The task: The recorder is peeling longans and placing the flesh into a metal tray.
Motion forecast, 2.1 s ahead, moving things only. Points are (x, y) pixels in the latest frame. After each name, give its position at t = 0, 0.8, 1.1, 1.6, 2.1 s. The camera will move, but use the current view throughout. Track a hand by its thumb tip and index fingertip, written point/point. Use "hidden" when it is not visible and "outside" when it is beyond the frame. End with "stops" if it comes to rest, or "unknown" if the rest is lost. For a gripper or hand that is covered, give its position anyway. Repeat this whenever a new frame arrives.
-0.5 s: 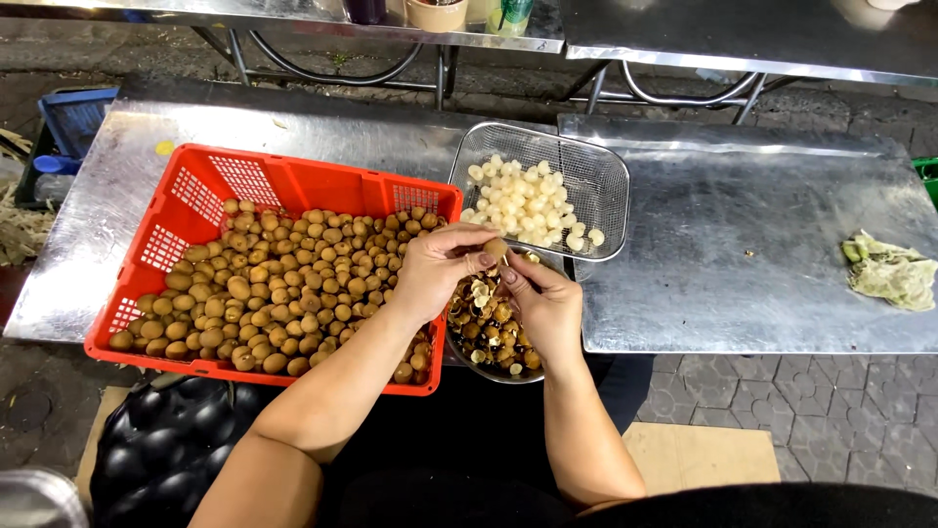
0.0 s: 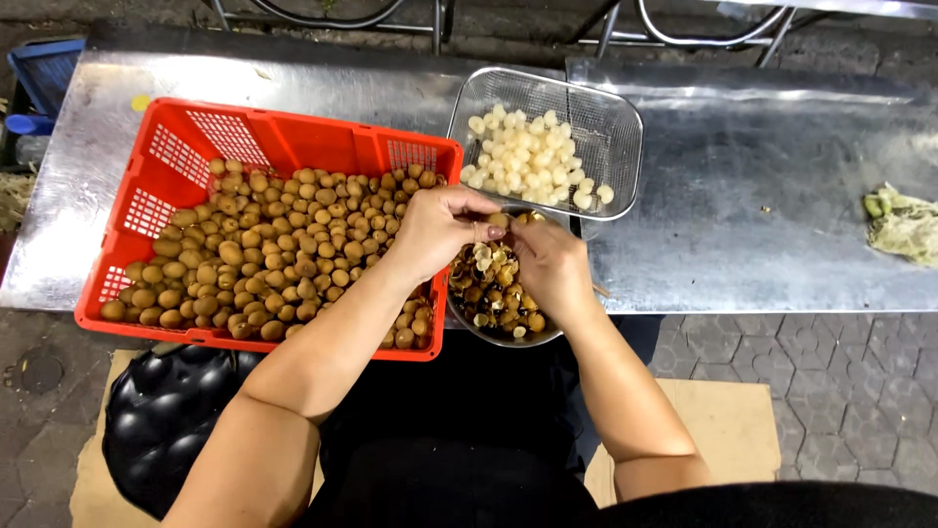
right hand: (513, 239)/(511, 229) (509, 240)/(530, 243) (516, 233)/(532, 247) (518, 238)/(528, 236) (522, 234)/(525, 239)

